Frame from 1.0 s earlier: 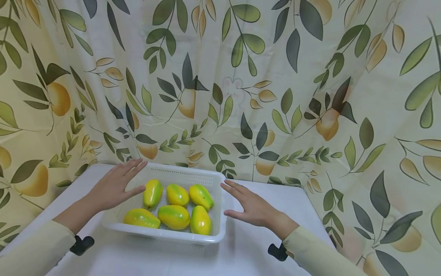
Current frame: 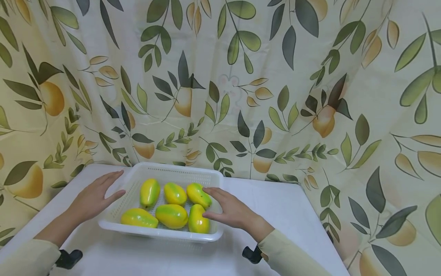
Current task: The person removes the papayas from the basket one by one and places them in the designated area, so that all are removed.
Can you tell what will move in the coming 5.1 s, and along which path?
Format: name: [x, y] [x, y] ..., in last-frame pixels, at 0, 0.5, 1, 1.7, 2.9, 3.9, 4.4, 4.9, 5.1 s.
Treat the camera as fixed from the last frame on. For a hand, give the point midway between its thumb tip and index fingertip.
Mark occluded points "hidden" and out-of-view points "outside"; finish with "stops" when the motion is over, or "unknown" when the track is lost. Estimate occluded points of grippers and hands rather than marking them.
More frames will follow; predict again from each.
left hand: [132, 182] [127, 183] [125, 188] [123, 194] stops
right hand: [210, 201] [206, 202] [206, 202] [204, 205] [201, 218] [201, 218] [201, 213] [203, 207] [203, 206]

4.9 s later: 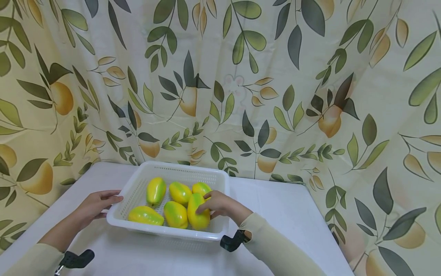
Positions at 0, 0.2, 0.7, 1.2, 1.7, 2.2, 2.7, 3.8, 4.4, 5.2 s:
yellow-green papaya: [198, 212] [199, 211] [199, 208] [202, 202] [207, 197] [214, 193] [219, 189] [229, 186] [234, 186] [240, 188]
right hand: [207, 206] [208, 205] [207, 204] [210, 199] [216, 192] [223, 188] [229, 184] [237, 182] [244, 182] [248, 185]

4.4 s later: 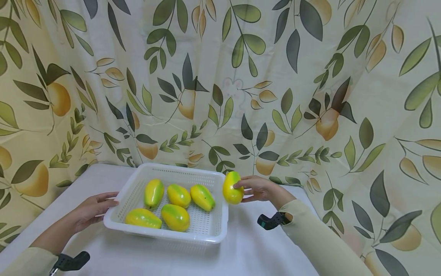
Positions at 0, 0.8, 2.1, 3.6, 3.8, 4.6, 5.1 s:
yellow-green papaya: [233, 188] [238, 191] [241, 197] [242, 202] stops
right hand: [242, 184] [247, 187] [250, 195] [253, 198] [254, 200] stops

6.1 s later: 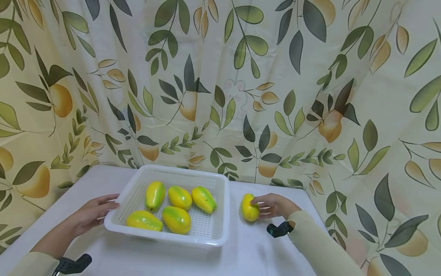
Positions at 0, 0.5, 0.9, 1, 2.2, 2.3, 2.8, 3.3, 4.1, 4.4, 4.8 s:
right hand: [263, 202] [265, 196] [259, 189] [257, 188] [221, 178] [219, 178] [213, 184] [211, 188] [209, 195] stops

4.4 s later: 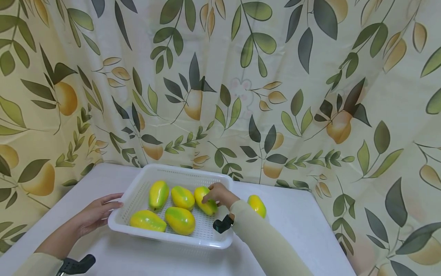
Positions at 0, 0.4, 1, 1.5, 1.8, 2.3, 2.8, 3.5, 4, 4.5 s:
yellow-green papaya: [206, 200] [205, 200] [205, 200] [205, 198] [206, 197] [207, 196] [209, 194] [215, 193] [218, 192] [224, 191]
right hand: [212, 196] [212, 196] [212, 195] [213, 193] [214, 193] [216, 191] [219, 189] [226, 187] [229, 186] [235, 184]

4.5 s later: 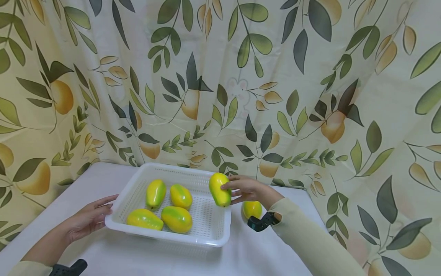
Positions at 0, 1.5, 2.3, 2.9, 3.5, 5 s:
yellow-green papaya: [220, 189] [231, 189] [243, 191] [253, 192] [262, 193] [273, 198]
right hand: [232, 183] [242, 184] [253, 186] [264, 187] [273, 187] [284, 194]

